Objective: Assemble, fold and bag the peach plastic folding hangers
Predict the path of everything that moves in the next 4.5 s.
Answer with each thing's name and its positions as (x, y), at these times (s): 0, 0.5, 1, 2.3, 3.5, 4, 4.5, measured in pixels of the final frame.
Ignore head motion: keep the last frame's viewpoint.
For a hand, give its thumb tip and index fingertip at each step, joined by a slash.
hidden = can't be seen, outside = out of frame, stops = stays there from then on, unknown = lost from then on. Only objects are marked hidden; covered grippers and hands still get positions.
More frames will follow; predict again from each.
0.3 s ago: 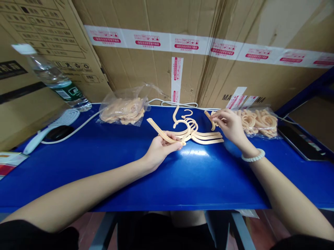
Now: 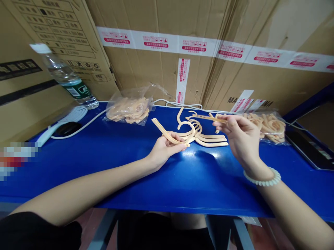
peach hanger half with hook: (170, 138) (170, 137) (172, 137) (172, 134) (165, 127) (180, 147) (183, 148)
peach plastic hanger arm: (208, 118) (202, 120) (204, 130) (208, 130) (207, 134) (208, 151) (213, 150)
left hand: (188, 146)/(180, 141) (189, 147)/(180, 141) (189, 149)/(179, 141) (188, 147)/(181, 141) (178, 130)/(170, 127) (171, 143)/(166, 140) (177, 149)/(175, 147)
right hand: (227, 116)/(224, 119) (200, 140)/(204, 121) (194, 146)/(193, 139) (195, 143)/(196, 138) (213, 136)/(216, 131) (221, 149)/(222, 148) (242, 122)/(244, 119)

